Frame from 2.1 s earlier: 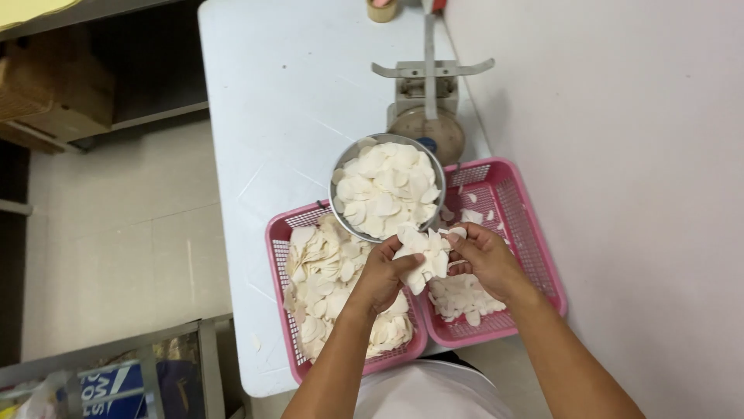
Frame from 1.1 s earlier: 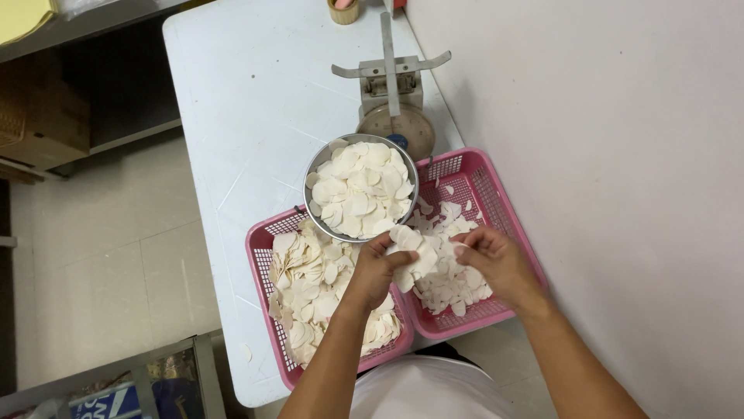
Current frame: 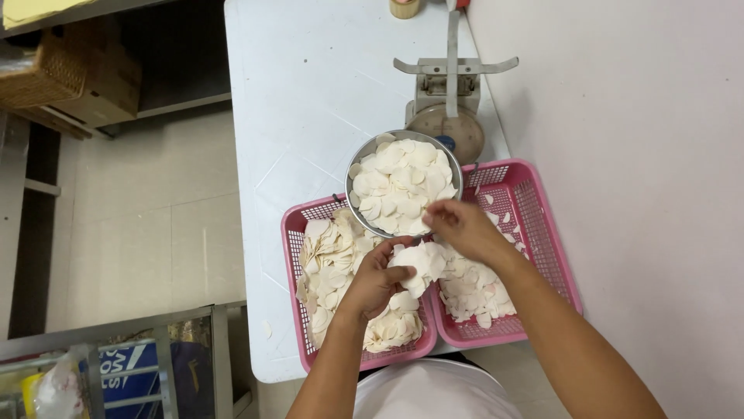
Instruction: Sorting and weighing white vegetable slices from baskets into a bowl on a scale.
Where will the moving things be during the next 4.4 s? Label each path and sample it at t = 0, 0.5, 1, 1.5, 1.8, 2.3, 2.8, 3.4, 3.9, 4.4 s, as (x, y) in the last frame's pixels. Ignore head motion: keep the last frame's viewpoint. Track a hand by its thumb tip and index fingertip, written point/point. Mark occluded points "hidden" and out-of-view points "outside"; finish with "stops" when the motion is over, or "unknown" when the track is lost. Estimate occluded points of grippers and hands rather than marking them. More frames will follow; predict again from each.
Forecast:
handful of white vegetable slices: (420, 264) (453, 262) (468, 266) (453, 259) (463, 262) (454, 258) (421, 261) (386, 273) (398, 266) (452, 275)
left hand: (414, 273)/(410, 243) (466, 269)/(458, 240) (478, 284)/(473, 249) (461, 270)/(456, 238) (470, 279)/(468, 247) (462, 268)/(455, 236) (430, 268)/(420, 242) (391, 278)/(380, 253) (410, 274)/(395, 248) (460, 276)/(457, 262)
right hand: (423, 225)/(426, 211) (488, 266)/(485, 247) (482, 260)/(482, 248) (502, 243)/(501, 251) (470, 258)/(478, 244) (483, 262)/(486, 248) (488, 276)/(497, 272) (477, 245)/(483, 242) (428, 248)/(425, 239) (465, 264)/(465, 259)

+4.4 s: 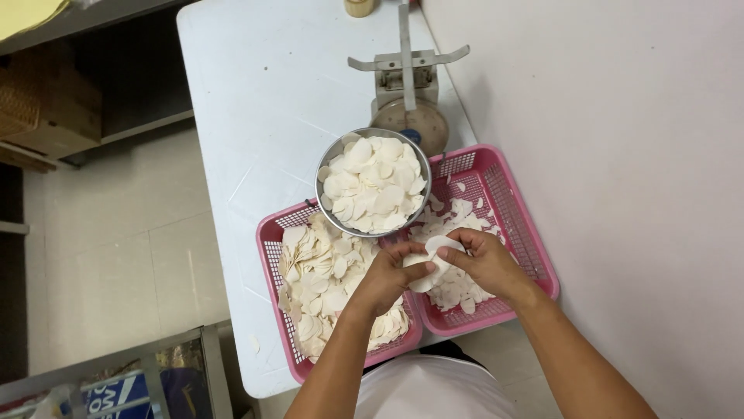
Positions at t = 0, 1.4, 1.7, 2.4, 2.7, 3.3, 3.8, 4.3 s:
handful of white vegetable slices: (425, 267) (381, 279) (376, 279) (387, 269) (402, 267) (445, 264) (401, 236) (374, 223)
left hand: (433, 266)/(430, 252) (383, 281)/(376, 255) (381, 275)/(370, 258) (385, 271)/(379, 252) (401, 273)/(398, 250) (447, 260)/(444, 255) (401, 234)/(398, 235) (375, 218)/(371, 202)
right hand: (435, 253)/(435, 249) (434, 206)/(437, 199) (458, 269)/(457, 251) (408, 183)/(417, 166) (414, 261)/(412, 241) (455, 250)/(456, 246) (391, 228)/(392, 216) (393, 186)/(398, 172)

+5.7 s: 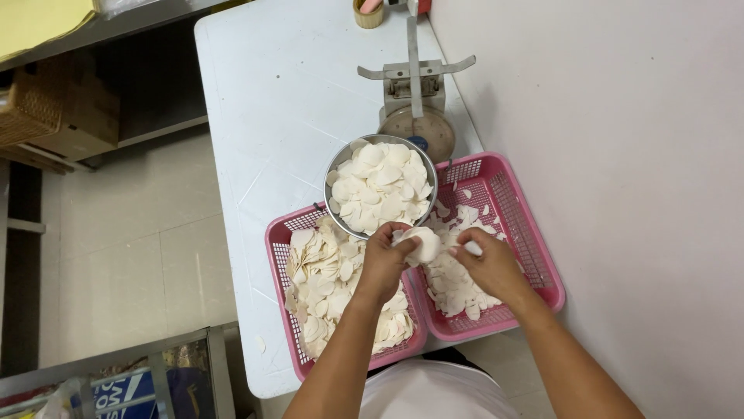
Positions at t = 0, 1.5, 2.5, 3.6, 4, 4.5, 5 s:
handful of white vegetable slices: (420, 244) (418, 249) (377, 239) (377, 222) (376, 221) (368, 227) (375, 216)
left hand: (420, 238)/(414, 230) (419, 244)/(411, 234) (383, 236)/(376, 226) (378, 216)/(377, 216) (382, 219)/(379, 218) (374, 220)/(375, 223) (376, 215)/(380, 216)
right hand: (453, 252)/(455, 240) (432, 248)/(430, 239) (387, 196)/(402, 186) (381, 211)/(384, 189) (377, 197)/(380, 194) (374, 183)/(390, 175) (380, 210)/(383, 188)

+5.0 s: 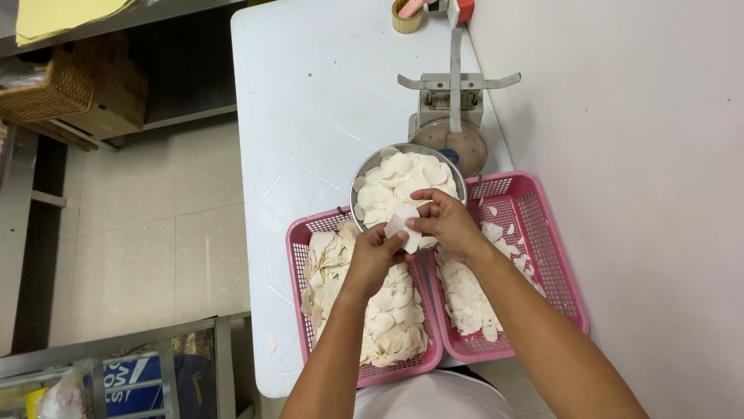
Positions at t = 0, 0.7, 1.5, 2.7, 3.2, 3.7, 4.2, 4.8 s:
left hand: (405, 228)/(408, 229) (391, 214)/(392, 215) (444, 243)/(450, 234) (451, 302)/(463, 291) (375, 309)/(381, 299) (368, 306)/(361, 297) (345, 288)/(347, 259) (348, 259)/(344, 253)
right hand: (409, 223)/(412, 200) (413, 211)/(411, 213) (497, 262)/(493, 252) (444, 235)/(445, 237) (436, 233)/(444, 236) (396, 328)/(401, 303) (401, 346)/(411, 320) (406, 352)/(414, 329)

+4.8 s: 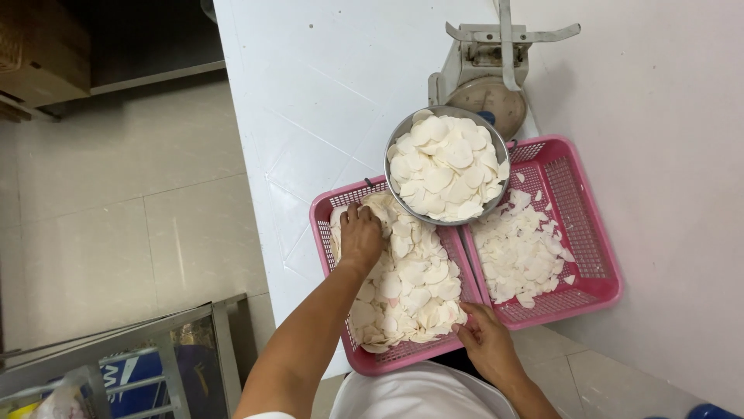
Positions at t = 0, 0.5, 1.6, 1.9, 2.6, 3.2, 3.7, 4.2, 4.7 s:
handful of white vegetable slices: (363, 226) (415, 270) (459, 277) (458, 260) (480, 248) (456, 217) (470, 206) (466, 205) (455, 210)
left hand: (380, 235)/(373, 229) (416, 272)/(412, 256) (466, 285)/(449, 265) (465, 266)/(447, 242) (462, 224)/(465, 225) (453, 203)/(444, 201) (483, 213)/(466, 191) (479, 212)/(461, 195) (462, 206)/(450, 190)
right hand: (455, 328)/(458, 303) (445, 268)/(443, 251) (464, 249)/(458, 238) (489, 195)/(483, 178) (486, 254)/(484, 219) (484, 157)/(483, 152) (459, 183)/(466, 178) (462, 184)/(459, 176) (464, 154)/(470, 159)

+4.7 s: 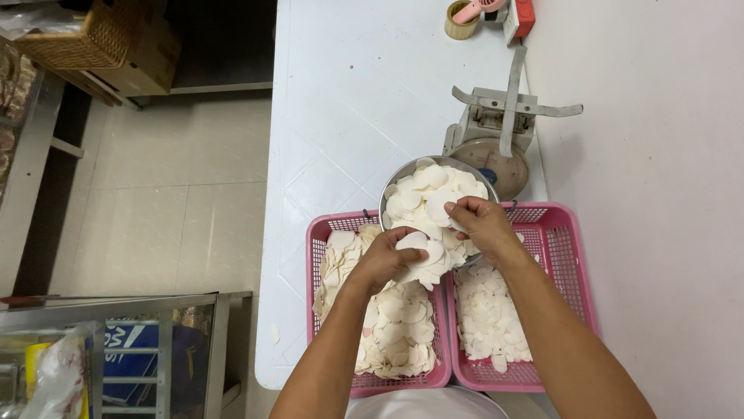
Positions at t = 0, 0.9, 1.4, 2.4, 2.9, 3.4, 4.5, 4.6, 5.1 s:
handful of white vegetable slices: (423, 257) (425, 254) (429, 261) (421, 258) (425, 258) (424, 258) (433, 259) (439, 261) (441, 257)
left hand: (429, 254)/(425, 237) (433, 250)/(427, 238) (432, 262)/(425, 247) (425, 259)/(418, 244) (427, 253)/(419, 239) (425, 244)/(419, 234) (436, 246)/(429, 230) (443, 257)/(434, 234) (451, 259)/(441, 230)
right hand: (446, 206)/(452, 212) (433, 237)/(430, 234) (443, 215)/(448, 204) (436, 240)/(446, 214) (433, 232)/(437, 221) (431, 231)/(436, 213) (432, 240)/(433, 234) (444, 241)/(444, 235) (457, 266)/(462, 251)

